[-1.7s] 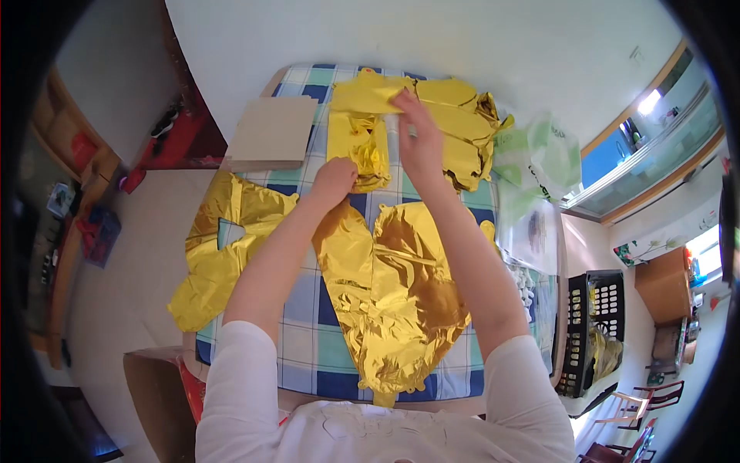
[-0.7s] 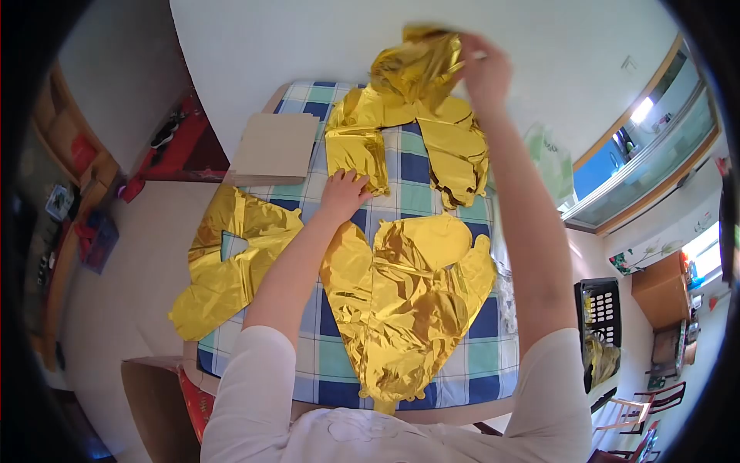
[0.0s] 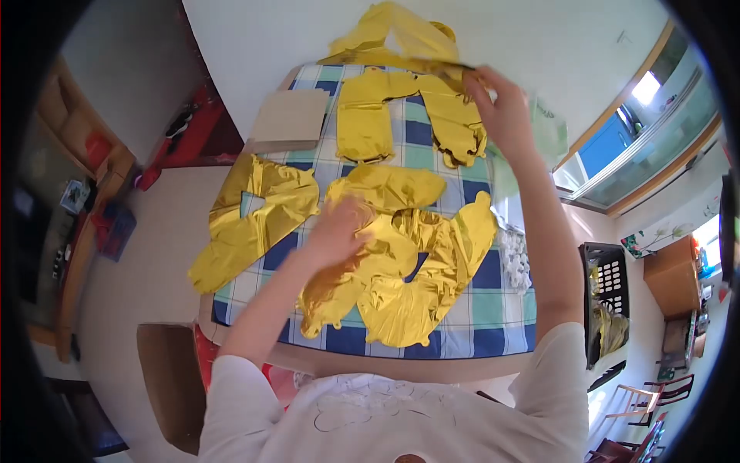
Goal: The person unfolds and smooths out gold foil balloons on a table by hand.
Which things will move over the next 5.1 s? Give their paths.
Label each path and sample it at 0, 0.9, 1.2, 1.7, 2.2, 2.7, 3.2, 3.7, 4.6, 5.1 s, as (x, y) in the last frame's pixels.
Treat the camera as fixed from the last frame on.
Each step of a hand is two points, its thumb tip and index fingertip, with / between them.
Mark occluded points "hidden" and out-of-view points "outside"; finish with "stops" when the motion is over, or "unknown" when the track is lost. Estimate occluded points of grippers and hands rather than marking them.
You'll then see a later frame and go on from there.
gold foil balloon with red valve: (395, 42) (412, 256) (409, 257) (458, 229) (494, 254) (383, 257) (392, 255) (391, 255) (389, 256) (396, 248)
gold foil balloon with red valve: (364, 237) (362, 201) (364, 197) (376, 226) (384, 233) (445, 195) (445, 195) (445, 195) hidden hidden
left hand: (367, 230)/(364, 216) (352, 211)/(372, 213) (378, 234)/(361, 205) (388, 261)/(386, 238) (389, 262)/(388, 239) (338, 232)/(336, 219) (475, 336)/(496, 324) outside/(512, 455) (386, 283)/(384, 255) (390, 284)/(390, 257)
right hand: (468, 76)/(470, 73) (434, 267)/(441, 249) (416, 258)/(410, 241) (500, 263)/(505, 256) (523, 250)/(531, 242) (392, 268)/(388, 246) (398, 212)/(398, 194) unknown

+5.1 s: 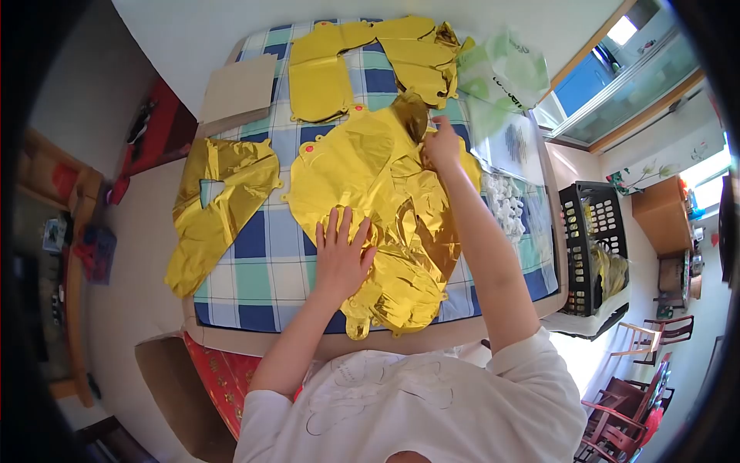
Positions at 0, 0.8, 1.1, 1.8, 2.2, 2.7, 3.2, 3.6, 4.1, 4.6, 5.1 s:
gold foil balloon with red valve: (372, 208) (373, 212) (377, 214) (389, 212) (386, 216) (376, 212) (385, 208) (384, 206) (391, 206) (393, 204) (393, 197)
V-shaped gold foil balloon: (445, 214) (445, 214) (461, 191) (463, 193) (318, 188) stops
left hand: (371, 250)/(366, 220) (364, 244)/(363, 218) (352, 246)/(350, 218) (373, 244)/(373, 217) (380, 239)/(380, 212) (300, 204)/(298, 186) (371, 230)/(371, 203) (375, 234)/(376, 208) (390, 230)/(388, 198) (389, 227)/(386, 197) (397, 236)/(395, 205)
right hand: (430, 133)/(432, 123) (397, 231)/(411, 226) (439, 217)/(442, 206) (449, 229)/(455, 201) (440, 228)/(441, 205) (399, 206)/(401, 182) (442, 166)/(439, 150) (412, 208)/(407, 196) (436, 168)/(439, 153) (422, 131)/(429, 114) (438, 120)/(442, 121)

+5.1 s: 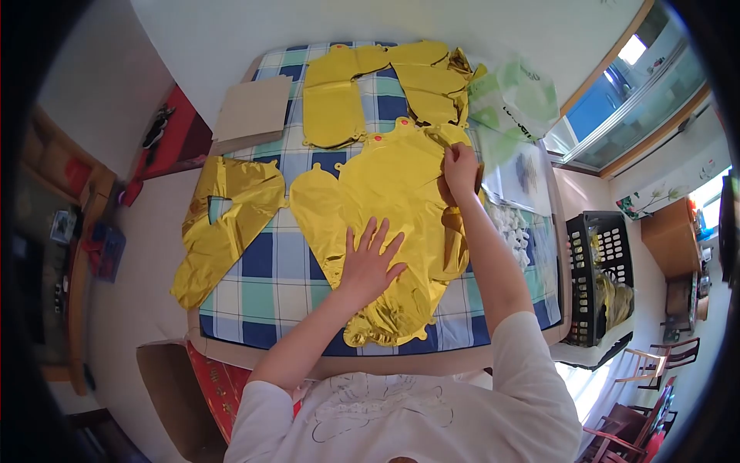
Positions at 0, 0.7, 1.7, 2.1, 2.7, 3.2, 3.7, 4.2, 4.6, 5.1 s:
gold foil balloon with red valve: (399, 226) (398, 226) (404, 243) (402, 240) (402, 238) (396, 250) (404, 242) (405, 242) (407, 242) (384, 251)
V-shaped gold foil balloon: (321, 218) (321, 218) (326, 232) (334, 227) (325, 233) (326, 242) (326, 242) (324, 240) (326, 236) (313, 232)
left hand: (401, 266)/(400, 235) (383, 301)/(387, 274) (349, 278)/(345, 253) (311, 211)/(296, 184) (379, 283)/(381, 259) (381, 335)/(379, 331) (364, 430)/(366, 429) (355, 296)/(355, 279) (384, 255)/(372, 246) (352, 266)/(346, 267)
right hand: (447, 149)/(451, 151) (429, 229)/(425, 205) (438, 247)/(435, 227) (437, 246)/(433, 227) (433, 243)/(428, 224) (416, 267)/(413, 242) (412, 247)/(408, 232) (424, 243)/(424, 227) (429, 227)/(435, 218) (450, 187)/(455, 178)

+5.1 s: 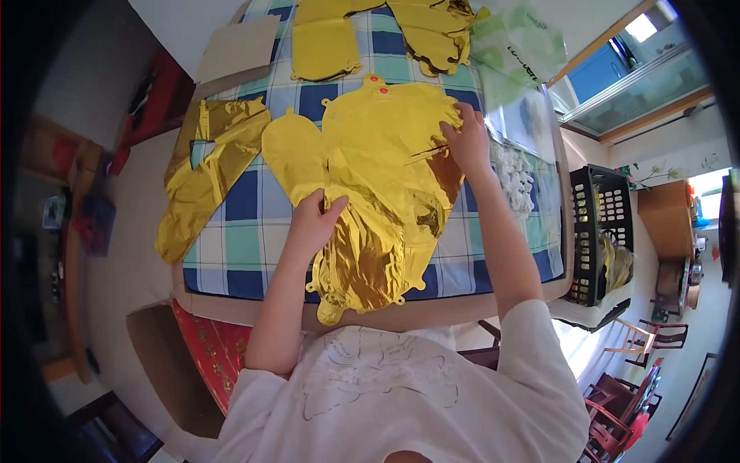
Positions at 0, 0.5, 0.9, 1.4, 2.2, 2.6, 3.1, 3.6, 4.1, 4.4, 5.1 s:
gold foil balloon with red valve: (379, 185) (379, 188) (378, 187) (376, 181) (379, 183) (366, 169) (362, 174) stops
V-shaped gold foil balloon: (301, 166) (300, 163) (300, 164) (297, 163) (300, 164) (292, 150) (289, 152) (295, 163) (294, 148) (294, 148) (290, 135)
left hand: (344, 201)/(338, 204) (341, 201)/(334, 201) (337, 205)/(331, 198) (338, 203)/(332, 195) (340, 199)/(328, 201) (324, 179)/(314, 176) (323, 188)/(309, 176) (386, 273)/(398, 247) (317, 202)/(309, 177) (316, 185)/(311, 174) (316, 149)/(307, 136)
right hand: (451, 119)/(457, 110) (441, 111)/(447, 106) (442, 107)/(446, 102) (427, 90)/(436, 86) (447, 143)/(457, 148) (422, 109)/(428, 106) (421, 184)/(421, 167) unknown

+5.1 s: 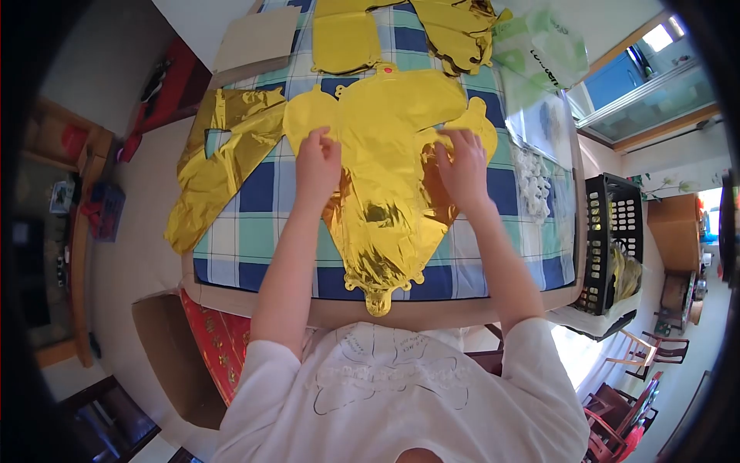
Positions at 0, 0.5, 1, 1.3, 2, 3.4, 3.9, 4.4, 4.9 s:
V-shaped gold foil balloon: (310, 127) (304, 119) (328, 167) (317, 142) (315, 149) stops
left hand: (336, 143)/(327, 130) (352, 83)/(356, 77) (353, 96)/(354, 84) (328, 196)/(332, 178) (337, 209)/(338, 191) (338, 230)/(340, 220) (339, 233)/(340, 220) (352, 220)/(354, 208) (385, 192)/(384, 169)
right hand: (438, 145)/(442, 133) (437, 142)/(437, 136) (459, 147)/(462, 137) (453, 178)/(465, 169) (457, 176)/(465, 177) (427, 235)/(435, 238) (420, 234)/(429, 236) (446, 210)/(454, 213) (451, 167)/(458, 163)

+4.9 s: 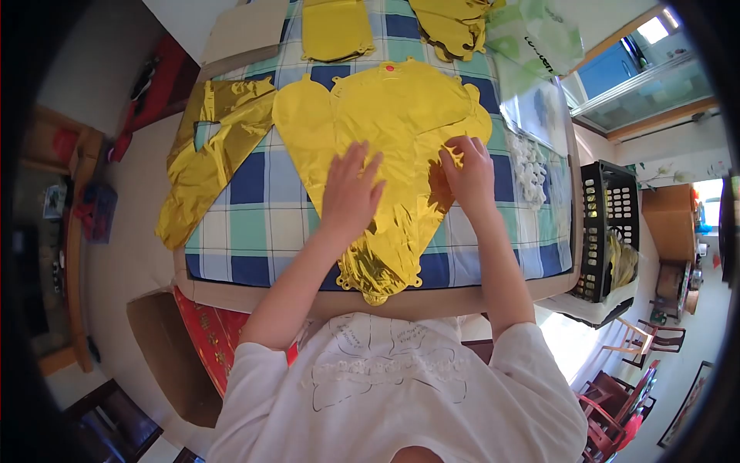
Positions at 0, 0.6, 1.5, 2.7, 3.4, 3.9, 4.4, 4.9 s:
left hand: (378, 179)/(377, 156) (347, 134)/(341, 111) (367, 218)/(379, 201) (367, 218)/(378, 201) (390, 176)/(402, 155) (391, 178)/(403, 158) (393, 177)/(404, 156) (398, 181)/(404, 157)
right hand: (446, 153)/(453, 148) (432, 140)/(433, 131) (454, 159)/(462, 163) (429, 187)/(421, 168) (418, 198)/(409, 180) (426, 145)/(420, 131) (426, 182)/(412, 159) (460, 177)/(451, 169)

